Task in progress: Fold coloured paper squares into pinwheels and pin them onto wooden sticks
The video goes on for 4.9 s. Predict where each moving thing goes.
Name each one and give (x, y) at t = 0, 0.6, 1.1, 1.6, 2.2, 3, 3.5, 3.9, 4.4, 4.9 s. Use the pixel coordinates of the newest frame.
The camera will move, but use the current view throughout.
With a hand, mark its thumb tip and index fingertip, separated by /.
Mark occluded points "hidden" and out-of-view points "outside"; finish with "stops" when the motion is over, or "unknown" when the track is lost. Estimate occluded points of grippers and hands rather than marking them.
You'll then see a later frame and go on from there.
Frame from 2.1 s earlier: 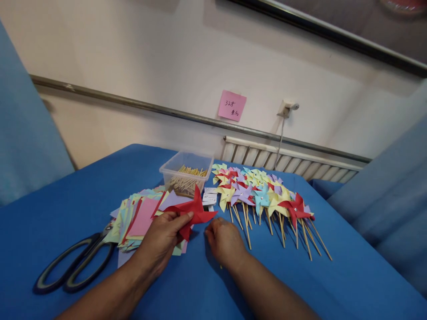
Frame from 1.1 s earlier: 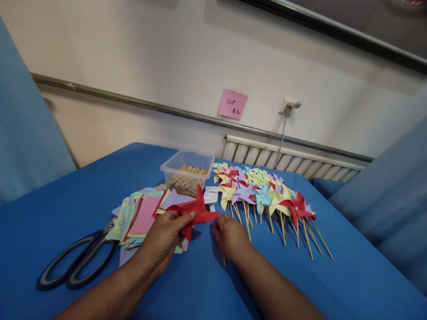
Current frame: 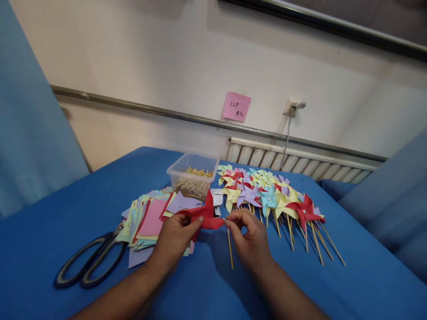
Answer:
red paper pinwheel: (203, 215) (208, 222) (209, 222) (210, 222) (213, 223) (214, 226) (215, 226) (216, 225) (216, 219) (208, 226)
left hand: (207, 217)/(203, 221) (215, 226)/(212, 229) (215, 227)/(208, 231) (214, 229)/(207, 236) (213, 232)/(213, 227) (212, 234)/(212, 234) (215, 234)/(215, 230) (216, 231)/(215, 227) (214, 225)/(210, 217) (214, 228)/(213, 231)
right hand: (229, 221)/(226, 224) (218, 230)/(217, 232) (216, 229)/(218, 232) (217, 230)/(216, 232) (218, 231)/(218, 234) (213, 232)/(215, 227) (217, 230)/(216, 226) (216, 229)/(214, 225) (229, 231)/(223, 226) (219, 235)/(208, 230)

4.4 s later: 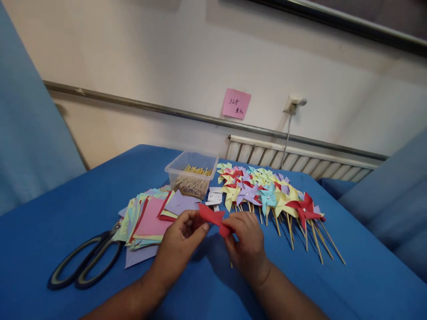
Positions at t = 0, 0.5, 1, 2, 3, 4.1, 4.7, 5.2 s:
red paper pinwheel: (215, 219) (207, 226) (201, 217) (200, 214) (203, 221) (204, 222) (206, 221) (207, 219)
wooden stick: (232, 264) (232, 264) (232, 264) (228, 237) (212, 253) stops
left hand: (212, 225)/(209, 216) (213, 228)/(212, 231) (205, 217)/(203, 224) (203, 216)/(199, 215) (207, 224)/(202, 225) (209, 223)/(202, 228) (210, 226)/(199, 232) (211, 226)/(202, 228)
right hand: (228, 230)/(222, 225) (218, 235)/(206, 230) (240, 216)/(233, 208) (224, 219)/(221, 220) (207, 237)/(211, 241) stops

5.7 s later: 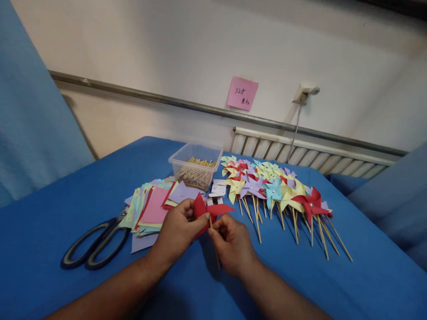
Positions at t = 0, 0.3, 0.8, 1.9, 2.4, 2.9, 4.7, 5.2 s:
red paper pinwheel: (209, 212) (209, 211) (216, 216) (212, 208) (209, 206) (207, 198) (268, 191) (268, 191)
wooden stick: (215, 244) (215, 244) (218, 243) (215, 240) (209, 240) (210, 228) (268, 215) (268, 215)
left hand: (213, 213)/(205, 210) (213, 214)/(204, 210) (207, 207)/(207, 206) (219, 207)/(210, 197) (214, 203)/(206, 197) (216, 206)/(203, 186) (221, 223)/(223, 223) (216, 206)/(218, 205)
right hand: (211, 231)/(214, 235) (211, 230)/(213, 235) (217, 225)/(214, 224) (209, 218)/(202, 207) (201, 225)/(199, 216) (204, 227)/(209, 228) unknown

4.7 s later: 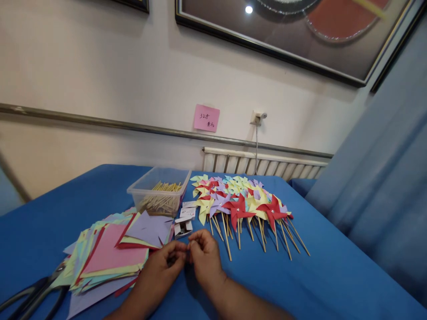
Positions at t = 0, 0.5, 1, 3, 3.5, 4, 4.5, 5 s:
left hand: (189, 254)/(192, 253) (184, 236)/(187, 234) (182, 232)/(184, 237) (181, 240)/(189, 236) (181, 241)/(188, 240) (179, 240)/(187, 242) (181, 240)/(189, 238) (182, 241)/(191, 238)

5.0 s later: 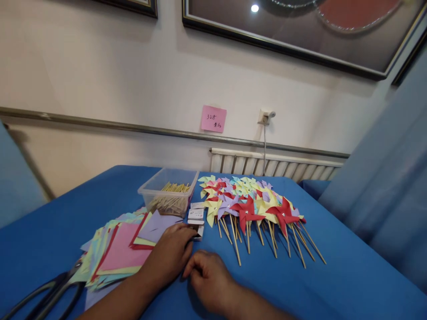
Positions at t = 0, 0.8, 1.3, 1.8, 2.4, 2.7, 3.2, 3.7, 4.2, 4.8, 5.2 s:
purple paper square with slits: (159, 227) (159, 227) (159, 227) (159, 227) (168, 229) (160, 225) (152, 229) (153, 229) (157, 226) (151, 213) (182, 235)
left hand: (191, 241)/(200, 239) (166, 247)/(167, 226) (162, 245)/(165, 230) (153, 250)/(165, 227) (158, 236)/(164, 233) (151, 228)/(158, 224) (160, 231)/(145, 253) (162, 230)/(146, 253) (151, 233)/(155, 232) (139, 222)/(141, 214) (178, 238)/(178, 226)
right hand: (195, 272)/(182, 279) (197, 276)/(182, 284) (196, 278)/(183, 285) (197, 279)/(184, 288) (197, 282)/(184, 289) (197, 280)/(183, 288) (197, 281)/(183, 289) (197, 281)/(184, 289) (197, 281)/(183, 289) (198, 281)/(183, 289) (199, 253)/(193, 262)

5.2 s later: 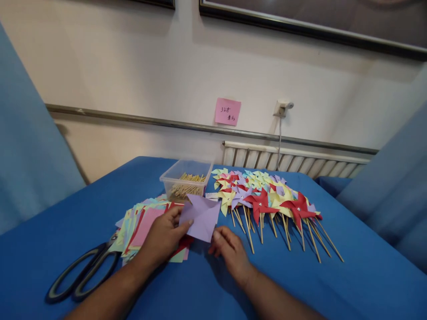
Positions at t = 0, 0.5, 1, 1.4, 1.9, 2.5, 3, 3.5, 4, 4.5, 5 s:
purple paper square with slits: (200, 217) (218, 229) (216, 234) (209, 240) (205, 240) (206, 252) (217, 232) (211, 228) (209, 233) (208, 240) (212, 232)
left hand: (196, 220)/(194, 210) (212, 232)/(210, 228) (217, 248)/(220, 235) (207, 231)/(207, 228) (205, 229)/(204, 223) (208, 239)/(211, 235) (207, 227)/(209, 235) (206, 227)/(205, 227) (204, 225)/(200, 230) (200, 219)/(202, 229) (210, 232)/(217, 230)
right hand: (215, 236)/(209, 242) (220, 227)/(217, 222) (225, 223)/(222, 222) (228, 224)/(221, 235) (233, 220)/(223, 232) (228, 229)/(220, 235) (224, 226)/(227, 227) (219, 230)/(218, 232) (222, 230)/(216, 229) (223, 227)/(223, 234) (227, 223)/(227, 229)

